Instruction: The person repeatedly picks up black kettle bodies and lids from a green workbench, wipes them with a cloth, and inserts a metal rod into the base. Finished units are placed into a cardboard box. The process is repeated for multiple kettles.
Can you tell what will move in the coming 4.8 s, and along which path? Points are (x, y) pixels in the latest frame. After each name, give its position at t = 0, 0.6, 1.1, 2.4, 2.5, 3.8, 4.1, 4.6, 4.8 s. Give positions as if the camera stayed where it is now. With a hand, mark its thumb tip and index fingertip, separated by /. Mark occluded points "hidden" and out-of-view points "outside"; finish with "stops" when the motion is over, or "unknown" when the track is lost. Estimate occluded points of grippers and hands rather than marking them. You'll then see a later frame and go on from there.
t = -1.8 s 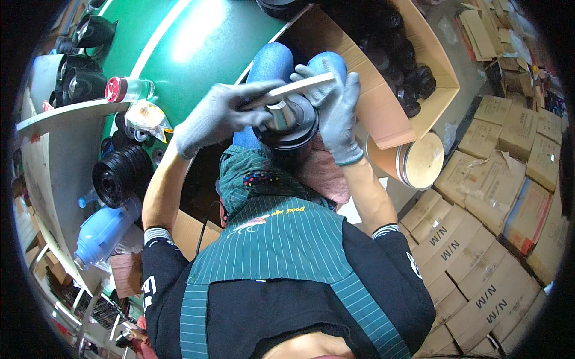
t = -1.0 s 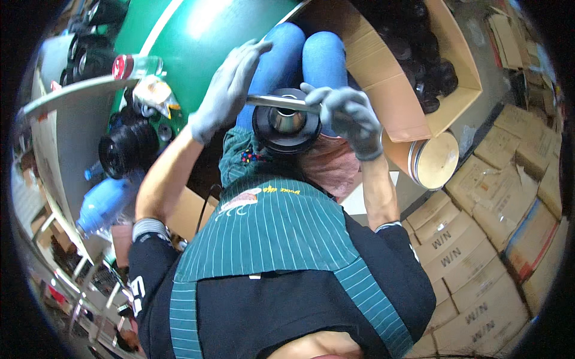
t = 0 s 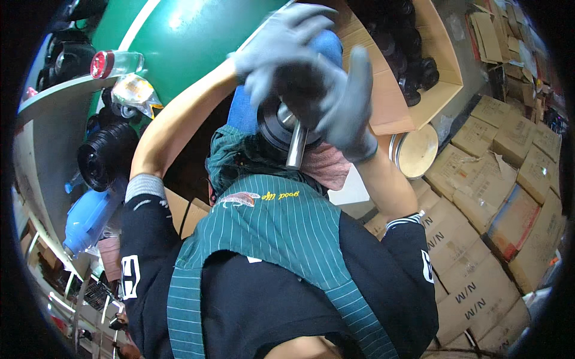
metal T-handle wrench: (297, 139) (277, 96) (265, 71) (303, 98) (304, 92) (182, 68) stops
black kettle with base cap: (282, 133) (282, 133) (282, 133) (282, 133) (282, 133) outside outside hidden hidden
pink cloth: (325, 167) (325, 167) (325, 167) (325, 167) (325, 167) (325, 167) (325, 167) (319, 142) (320, 144)
left hand: (316, 38)/(326, 17) (295, 95)/(276, 93) (298, 115)/(261, 117) (287, 54)/(278, 67) (280, 49)/(275, 65) outside unknown
right hand: (333, 71)/(260, 64) (338, 17)/(268, 5) (298, 23)/(268, 25) (361, 137)/(348, 112) (355, 135)/(351, 94) (339, 47)/(295, 41) (390, 119)/(365, 98) (345, 161)/(363, 143) (337, 175)/(363, 146)

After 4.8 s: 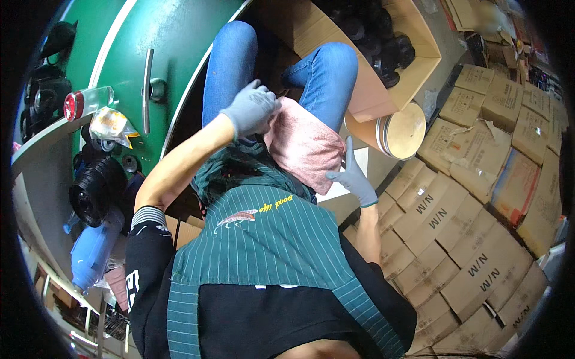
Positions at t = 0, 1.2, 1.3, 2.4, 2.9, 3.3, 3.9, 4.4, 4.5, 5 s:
pink cloth: (304, 144) (313, 134) (313, 125) (307, 111) (311, 118) (310, 118) (307, 127) stops
black kettle body: hidden hidden hidden hidden hidden (66, 28) (180, 48) (279, 89) (264, 88) (206, 96)
silver glass flask liner: hidden hidden hidden hidden hidden hidden (164, 44) (316, 81) (312, 64) (234, 77)
left hand: (269, 123)/(272, 109) (279, 107)/(276, 101) (276, 91)/(271, 82) (217, 64)/(216, 60) unknown
right hand: (325, 172)/(348, 138) (349, 152)/(362, 131) (352, 152)/(372, 121) (286, 136)/(292, 130) (281, 137)/(290, 131) (273, 136)/(280, 130) (242, 126)/(219, 42) (310, 149)/(337, 124) (306, 144)/(333, 111) (267, 105)/(254, 68)

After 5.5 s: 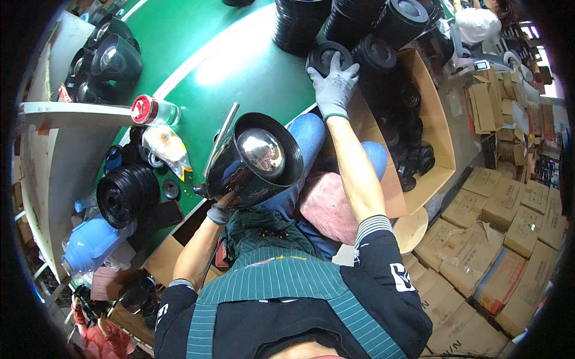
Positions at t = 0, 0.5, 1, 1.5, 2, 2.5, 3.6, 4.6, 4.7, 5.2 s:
metal T-handle wrench: (221, 138) (221, 138) (221, 138) (221, 138) (221, 138) (221, 138) (221, 138) (221, 138) (223, 134) (334, 191)
black kettle body: (252, 163) (270, 181) (283, 202) (305, 220) (302, 221) (312, 223) (308, 226) (315, 220) (307, 219) (301, 228)
round black base cap: (329, 61) (319, 173) (342, 209) (358, 198) (357, 246) (360, 216) (365, 227) (321, 199) (312, 194) (309, 212)
left hand: (244, 192)/(246, 177) (255, 182)/(260, 163) (244, 189)/(258, 170) (262, 192)/(264, 170) (269, 215)/(285, 186) (276, 201)/(286, 175) (274, 203)/(283, 177) (248, 173)/(250, 152) (225, 145)/(214, 126) (307, 197)/(322, 174)
right hand: (309, 71)/(341, 55) (318, 221)/(324, 158) (323, 242)/(348, 195) (373, 196)/(358, 171) (336, 276)/(357, 209) (362, 211)/(360, 181) (374, 226)/(373, 184) (313, 209)/(326, 182) (308, 197)/(320, 171) (384, 177)/(352, 154)

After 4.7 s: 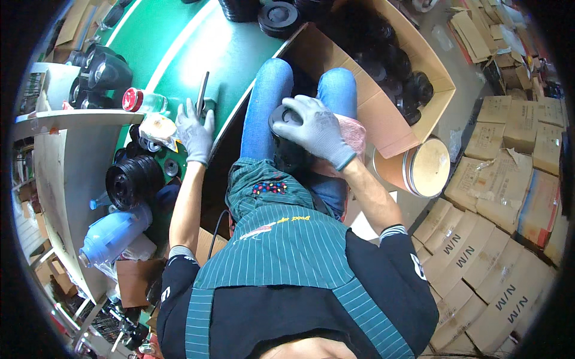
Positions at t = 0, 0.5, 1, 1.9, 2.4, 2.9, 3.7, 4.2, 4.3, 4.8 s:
metal T-handle wrench: (203, 101) (300, 92) (305, 109) (285, 111) (207, 86) (203, 94) stops
black kettle body: (292, 148) (290, 161) (290, 161) (290, 161) (290, 161) (290, 160) (288, 144) (283, 145) (283, 144) (321, 130)
round black base cap: (287, 119) (291, 139) (291, 139) (291, 139) (291, 139) (292, 133) (279, 122) (243, 58) stops
left hand: (210, 113)/(196, 98) (278, 117)/(288, 95) (284, 118)/(279, 94) (307, 74)/(302, 99) (209, 95)/(199, 87) (248, 103)/(257, 86) (262, 100)/(265, 97) (207, 78)/(220, 79) (223, 92)/(232, 88) (301, 185)/(296, 128)
right hand: (283, 122)/(290, 98) (354, 82)/(320, 77) (319, 87)/(297, 85) (302, 171)/(299, 163) (353, 123)/(338, 105) (343, 109)/(311, 114) (304, 120)/(305, 102) (275, 170)/(268, 136) (277, 172)/(268, 147) (355, 135)/(345, 116)

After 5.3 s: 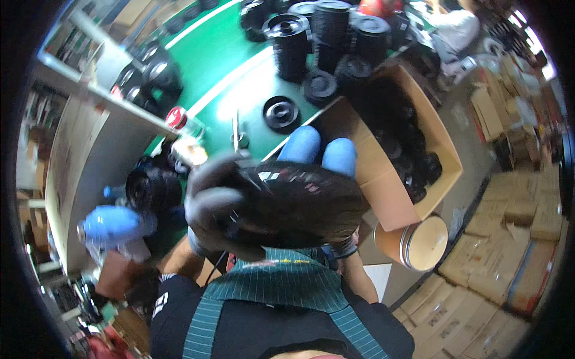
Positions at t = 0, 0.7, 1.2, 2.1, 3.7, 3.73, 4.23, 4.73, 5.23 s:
black kettle body: (289, 205) (170, 298) (186, 340) (162, 321) stops
silver glass flask liner: hidden (295, 180) (274, 192) (183, 309) hidden hidden hidden hidden hidden
black kettle body: (162, 75) (162, 75) (162, 75) (162, 75) (162, 75) (162, 75) (167, 68) (201, 65) (286, 163)
left hand: (263, 240)/(233, 182) (178, 328)/(169, 306) (196, 343)/(200, 351) (193, 330)/(189, 326) (254, 188)/(251, 181) (261, 178)/(258, 171) (181, 69)/(173, 63) (191, 82)/(193, 69) (238, 161)/(242, 138)
right hand: (316, 219)/(329, 196) (297, 185)/(274, 180) (274, 208)/(258, 196) (210, 247)/(201, 259) (337, 199)/(302, 198) (351, 195)/(316, 192) (373, 194)/(350, 185) (307, 188)/(294, 166) (303, 193)/(307, 173)

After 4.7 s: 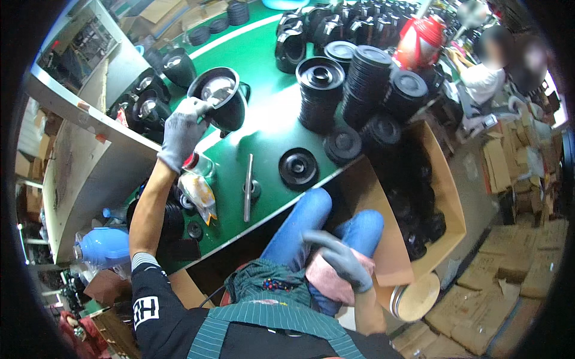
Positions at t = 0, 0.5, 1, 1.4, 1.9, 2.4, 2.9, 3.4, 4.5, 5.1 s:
round black base cap: (298, 168) (298, 168) (298, 168) (303, 166) (295, 224) (308, 264) (309, 262) (325, 267) (343, 272) (330, 283)
black kettle body: (220, 101) (300, 245) (259, 244) (252, 236) (263, 242) (271, 257) (268, 258) (279, 257) (287, 270) (279, 270)
left hand: (207, 121)/(211, 107) (252, 239)/(260, 223) (240, 244)/(245, 231) (240, 258)/(244, 245) (248, 252)/(252, 235) (267, 271)/(279, 253) (254, 260)/(272, 243) (254, 243)/(263, 229) (262, 258)/(273, 241) (250, 250)/(255, 239)
right hand: (315, 260)/(306, 234) (312, 272)/(320, 259) (292, 281)/(289, 263) (303, 165)/(317, 138) (287, 252)/(300, 223) (299, 303)/(312, 277) (297, 301)/(324, 242) (314, 292)/(332, 239) (346, 257)/(322, 251) (328, 317)/(338, 253)

